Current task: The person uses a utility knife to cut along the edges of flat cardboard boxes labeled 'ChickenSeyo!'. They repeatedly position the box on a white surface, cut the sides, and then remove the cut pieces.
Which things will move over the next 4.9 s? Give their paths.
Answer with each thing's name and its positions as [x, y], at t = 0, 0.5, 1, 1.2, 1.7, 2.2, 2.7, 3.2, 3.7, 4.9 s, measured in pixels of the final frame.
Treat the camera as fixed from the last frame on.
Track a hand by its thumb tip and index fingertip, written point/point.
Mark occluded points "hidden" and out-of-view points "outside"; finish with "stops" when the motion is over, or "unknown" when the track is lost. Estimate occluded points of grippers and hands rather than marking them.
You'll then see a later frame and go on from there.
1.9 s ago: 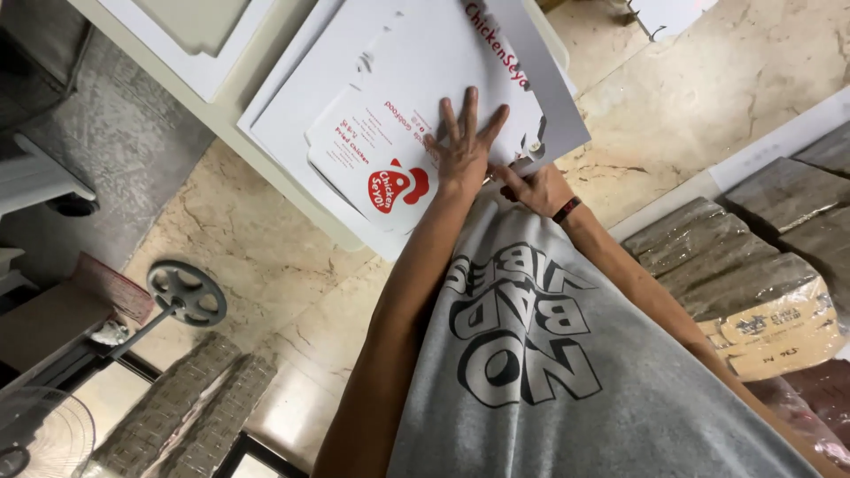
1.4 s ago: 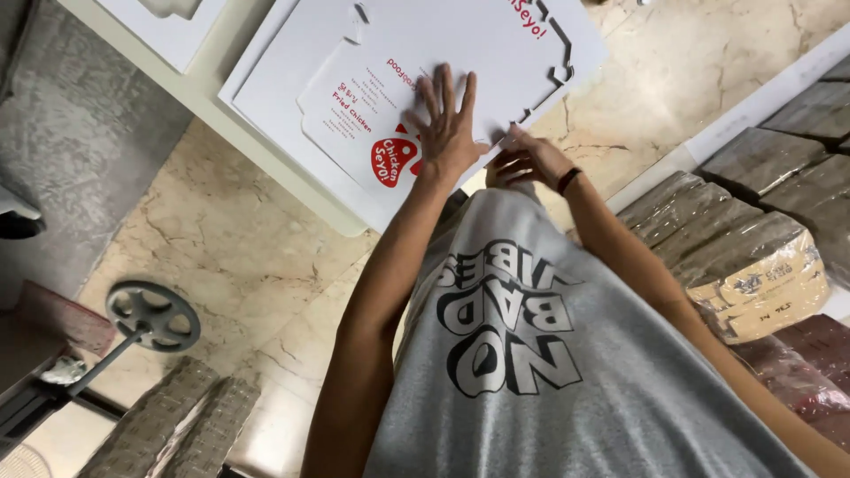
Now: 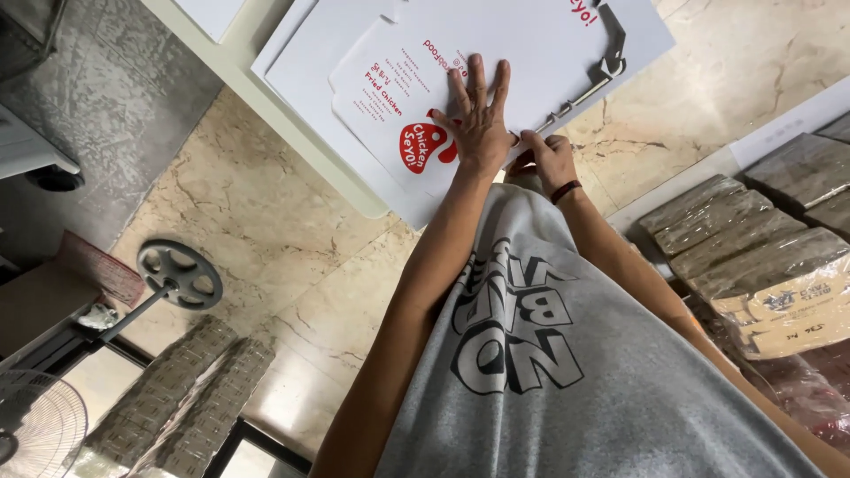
white cardboard border offcut: [471, 60] [463, 57] [469, 72] [463, 51] [452, 52] [442, 48] [456, 51] [412, 5] [436, 20] outside
left hand: [504, 132]/[503, 59] [481, 126]/[500, 61] [484, 122]/[502, 62] [490, 122]/[496, 62] [397, 185]/[361, 192] [407, 187]/[377, 192] [407, 186]/[385, 197] [288, 159]/[251, 177] [271, 167]/[241, 171] outside
right hand: [521, 129]/[516, 155] [517, 130]/[523, 156] [521, 128]/[511, 171] [517, 128]/[514, 160] [612, 21]/outside [592, 10]/outside [601, 3]/outside outside outside outside

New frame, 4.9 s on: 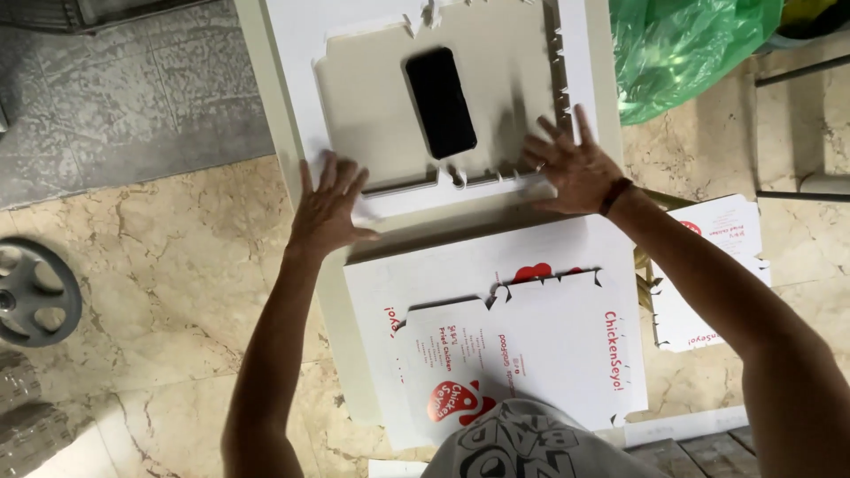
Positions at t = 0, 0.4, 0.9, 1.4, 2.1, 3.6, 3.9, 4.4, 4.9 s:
die-cut ChickenSeyo box blank: [521, 356] [521, 356] [521, 356] [521, 365] [761, 365] [715, 271] stops
white printed ChickenSeyo cardboard sheet: [485, 276] [485, 276] [485, 276] [485, 276] [485, 276] [485, 276] [496, 304] [486, 321] [492, 324]
left hand: [376, 232]/[365, 174] [364, 221]/[367, 203] [393, 362]/[346, 338] [431, 400]/[412, 369] [746, 303]/[774, 277] [516, 354]/[501, 337] [383, 387]/[372, 381] [396, 411]/[372, 389] [398, 416]/[379, 393]
right hand: [527, 199]/[526, 153] [546, 186]/[550, 180] [626, 320]/[648, 299] [623, 359]/[624, 347] [768, 429]/[769, 424] [670, 384]/[668, 373] [624, 378]/[627, 372] [623, 363]/[634, 358] [621, 367]/[639, 357]

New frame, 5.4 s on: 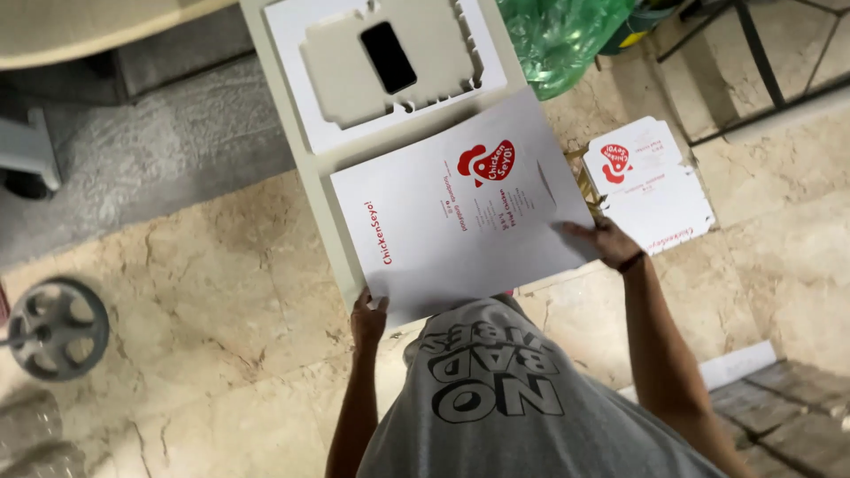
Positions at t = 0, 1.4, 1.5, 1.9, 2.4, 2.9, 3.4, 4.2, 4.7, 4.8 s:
white printed ChickenSeyo cardboard sheet: [462, 210] [468, 233] [465, 236] [461, 242] [471, 228] [464, 231] [462, 242] [478, 247] [475, 239] [480, 238]
left hand: [386, 300]/[368, 293] [546, 250]/[521, 200] [536, 248]/[530, 194] [525, 244]/[533, 193] [516, 239]/[516, 188] [511, 249]/[513, 192] [471, 280]/[505, 247] [477, 281]/[507, 248] [472, 296]/[503, 256] [475, 293]/[506, 257]
right hand: [562, 227]/[564, 226] [573, 238]/[573, 247] [577, 202]/[572, 213] [544, 191]/[540, 183] [515, 141]/[528, 147] [647, 188]/[630, 191] [527, 290]/[520, 292] [520, 290]/[523, 311] [494, 300]/[486, 305] [496, 300]/[501, 321]

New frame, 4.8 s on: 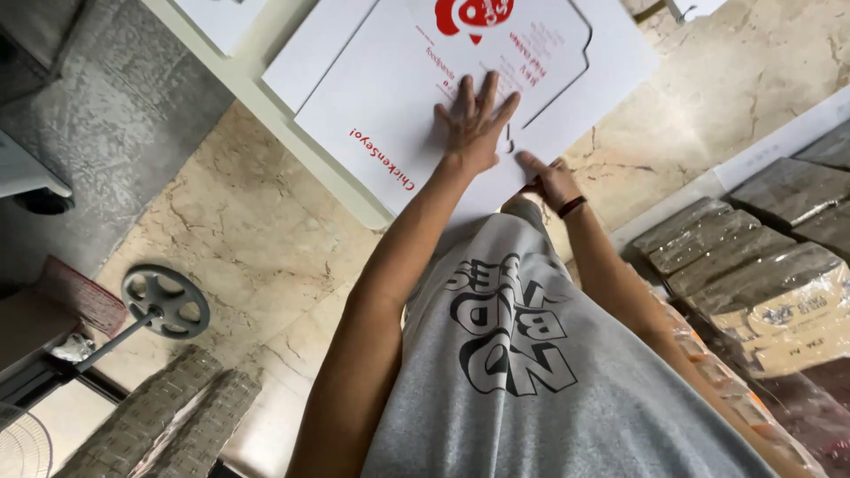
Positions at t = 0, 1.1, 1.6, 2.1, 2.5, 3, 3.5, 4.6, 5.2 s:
white printed ChickenSeyo cardboard sheet: [475, 82] [481, 92] [466, 91] [472, 98] [473, 103] [472, 103] [472, 97] [498, 118] [410, 100]
left hand: [491, 155]/[518, 94] [494, 151]/[512, 95] [481, 172]/[474, 112] [470, 172]/[477, 115] [453, 210]/[447, 150] [441, 201]/[449, 145] [460, 198]/[470, 129] [425, 110]/[404, 96] [464, 209]/[467, 200]
right hand: [520, 154]/[531, 177] [527, 154]/[523, 161] [503, 161]/[518, 183] [508, 168]/[513, 164] [471, 203]/[486, 211] [477, 212]/[471, 210] [473, 217]/[474, 205] [555, 204]/[569, 202] outside

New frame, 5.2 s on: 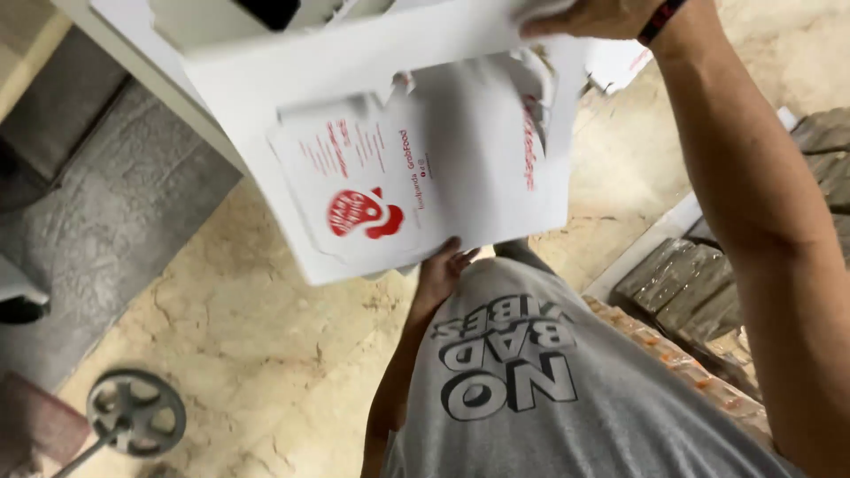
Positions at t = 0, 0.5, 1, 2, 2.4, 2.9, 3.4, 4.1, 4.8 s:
white printed ChickenSeyo cardboard sheet: [405, 149] [426, 156] [416, 153] [414, 149] [413, 151] [416, 155] [428, 145] [433, 132] [444, 128]
left hand: [458, 244]/[459, 237] [507, 231]/[504, 224] [521, 161]/[496, 107] [522, 156]/[495, 111] [524, 154]/[493, 112] [463, 159]/[436, 139] [396, 279]/[371, 277] [549, 150]/[509, 96] [540, 149]/[508, 100]
right hand: [531, 46]/[544, 53] [535, 148]/[542, 162] [505, 129]/[524, 126] [505, 115]/[531, 115] [508, 128]/[534, 122] [533, 123]/[552, 134] [548, 127]/[559, 128] [566, 120]/[570, 129] [575, 112]/[573, 133]

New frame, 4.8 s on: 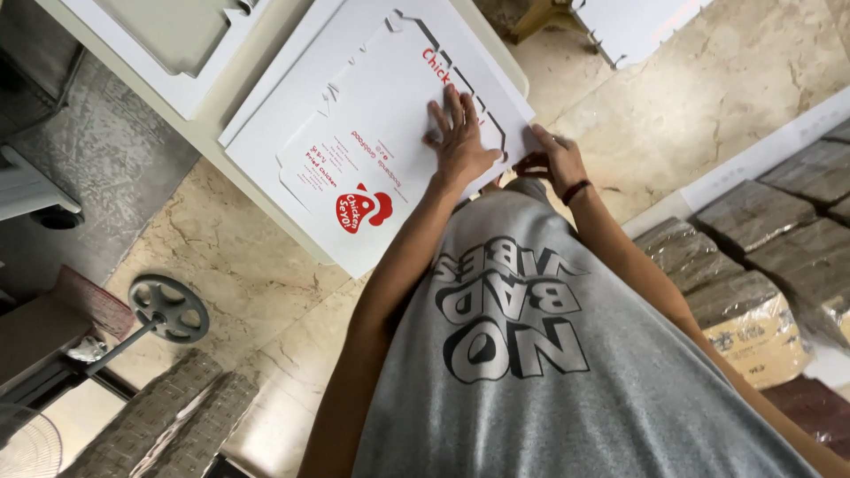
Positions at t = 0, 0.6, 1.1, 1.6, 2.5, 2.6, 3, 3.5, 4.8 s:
white printed ChickenSeyo cardboard sheet: [385, 126] [372, 134] [367, 135] [371, 136] [373, 143] [374, 147] [375, 147] [368, 145] [367, 138]
left hand: [495, 153]/[465, 94] [474, 162]/[461, 99] [451, 142]/[459, 111] [440, 187]/[447, 133] [435, 204]/[411, 146] [431, 204]/[409, 148] [423, 198]/[411, 146] [425, 200]/[409, 140] [326, 218]/[276, 212]
right hand: [527, 127]/[526, 146] [483, 156]/[507, 169] [483, 189]/[481, 188] [459, 171]/[462, 195] [434, 191]/[433, 214] [424, 196]/[426, 221] [425, 200]/[426, 224] [421, 200]/[422, 225] [519, 139]/[539, 137]

